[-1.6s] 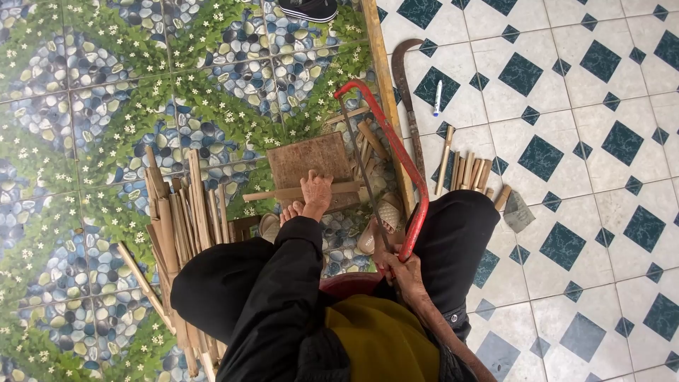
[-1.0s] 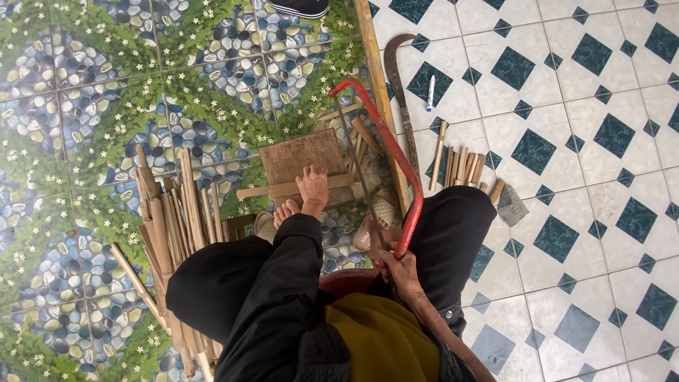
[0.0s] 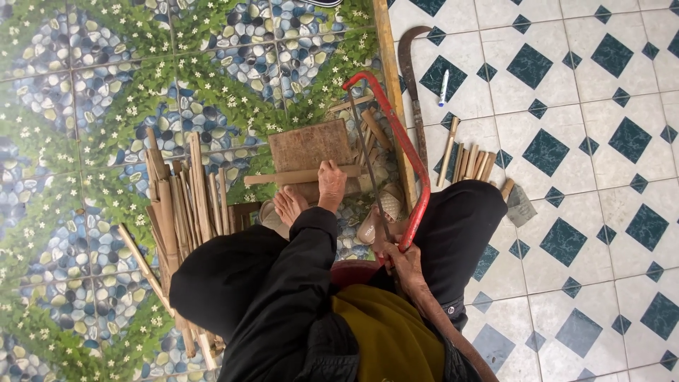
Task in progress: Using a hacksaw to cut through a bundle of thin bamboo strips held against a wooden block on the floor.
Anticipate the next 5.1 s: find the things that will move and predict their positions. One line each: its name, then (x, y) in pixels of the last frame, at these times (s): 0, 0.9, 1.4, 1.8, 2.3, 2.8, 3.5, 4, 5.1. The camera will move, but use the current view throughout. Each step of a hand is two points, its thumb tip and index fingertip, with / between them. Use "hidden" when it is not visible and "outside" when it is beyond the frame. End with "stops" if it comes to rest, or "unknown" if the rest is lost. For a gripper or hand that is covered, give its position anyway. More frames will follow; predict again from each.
red-framed hacksaw: (406, 144) (399, 166) (400, 167) (396, 164) (401, 164) (390, 167) (407, 158) (400, 163) (401, 159)
flat bamboo strip: (302, 176) (305, 175) (318, 174) (305, 175) (304, 174) (300, 177) (298, 171) (297, 173) (300, 167)
left hand: (336, 177)/(334, 179) (336, 166)/(334, 166) (341, 115)/(334, 107) (330, 187)/(337, 164) (324, 177)/(351, 160) (325, 176)/(349, 159) (320, 174)/(342, 153) (320, 174)/(345, 153) (322, 170)/(341, 149)

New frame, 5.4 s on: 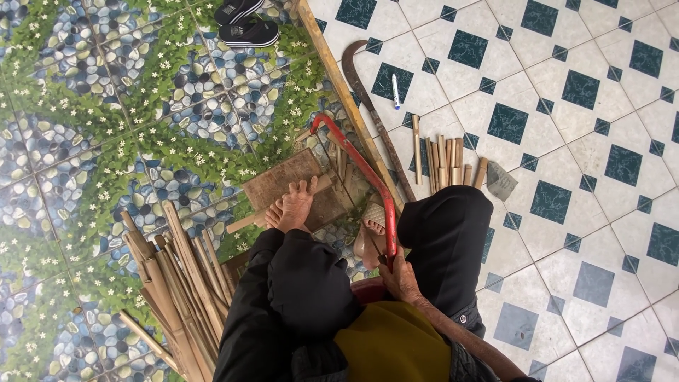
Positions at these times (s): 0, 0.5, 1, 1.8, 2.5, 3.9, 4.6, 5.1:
red-framed hacksaw: (370, 175) (374, 174) (377, 176) (376, 175) (376, 176) (382, 177) stops
left hand: (301, 197)/(309, 173) (306, 202)/(316, 178) (303, 204)/(316, 179) (303, 202)/(316, 179) (306, 206)/(316, 181) (304, 205)/(316, 181) (303, 207)/(319, 182) (308, 199)/(298, 198)

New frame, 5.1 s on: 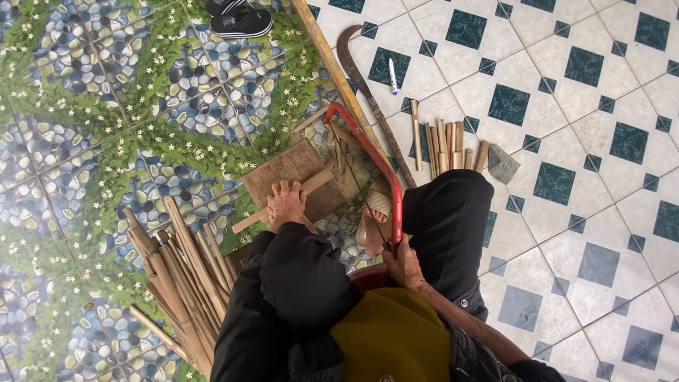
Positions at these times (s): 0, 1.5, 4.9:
red-framed hacksaw: (382, 163) (386, 164) (372, 154)

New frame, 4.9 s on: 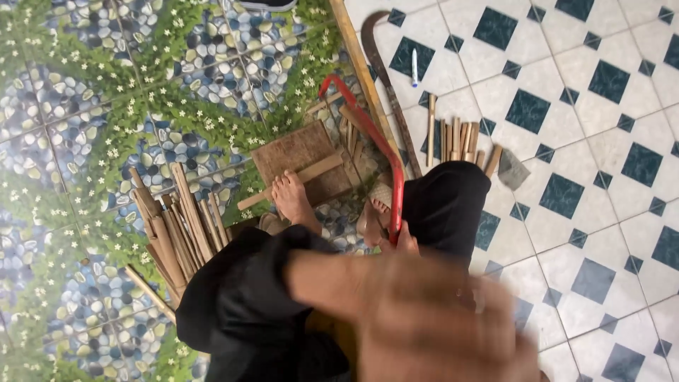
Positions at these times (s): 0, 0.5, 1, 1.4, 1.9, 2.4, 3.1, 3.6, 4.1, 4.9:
red-framed hacksaw: (383, 142) (388, 122) (391, 130) (394, 130) (410, 141) (384, 162) (384, 167) (377, 171) (375, 174) (375, 177)
right hand: (380, 244)/(387, 231) (392, 236)/(404, 228) (392, 239)/(404, 221) (389, 246)/(399, 247) (383, 254)/(399, 250) (382, 264)/(394, 253) (382, 264)/(394, 254) (378, 268)/(391, 255) stops

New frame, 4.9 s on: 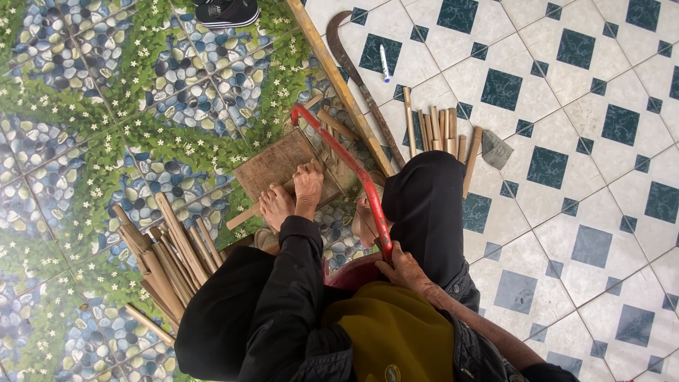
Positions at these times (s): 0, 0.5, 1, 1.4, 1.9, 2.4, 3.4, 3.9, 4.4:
red-framed hacksaw: (358, 172) (358, 172) (357, 170) (358, 169) (359, 168) (361, 166) (361, 161) (363, 162) (344, 148)
right hand: (373, 264)/(386, 247) (365, 262)/(381, 245) (363, 259)/(382, 240) (368, 256)/(382, 244) (371, 248)/(381, 244) (368, 255)/(378, 249) (373, 251)/(376, 249) (370, 257)/(376, 255) (352, 231)/(361, 220)

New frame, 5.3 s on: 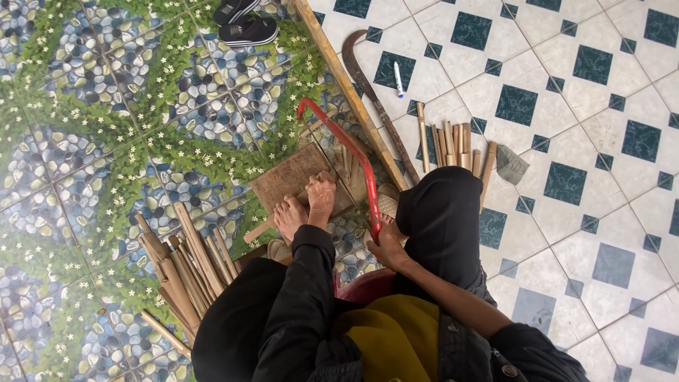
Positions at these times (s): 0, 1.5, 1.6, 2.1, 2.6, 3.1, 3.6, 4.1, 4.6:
red-framed hacksaw: (360, 155) (358, 139) (359, 140) (355, 142) (353, 165) (380, 175) (367, 162) (374, 167) (386, 166)
right hand: (365, 243)/(376, 229) (352, 223)/(363, 220) (350, 224)/(361, 222) (356, 223)/(363, 220) (371, 247)/(381, 227) (385, 273)/(398, 257) (372, 260)/(380, 254) (376, 257)/(386, 258) (380, 257)/(386, 260)

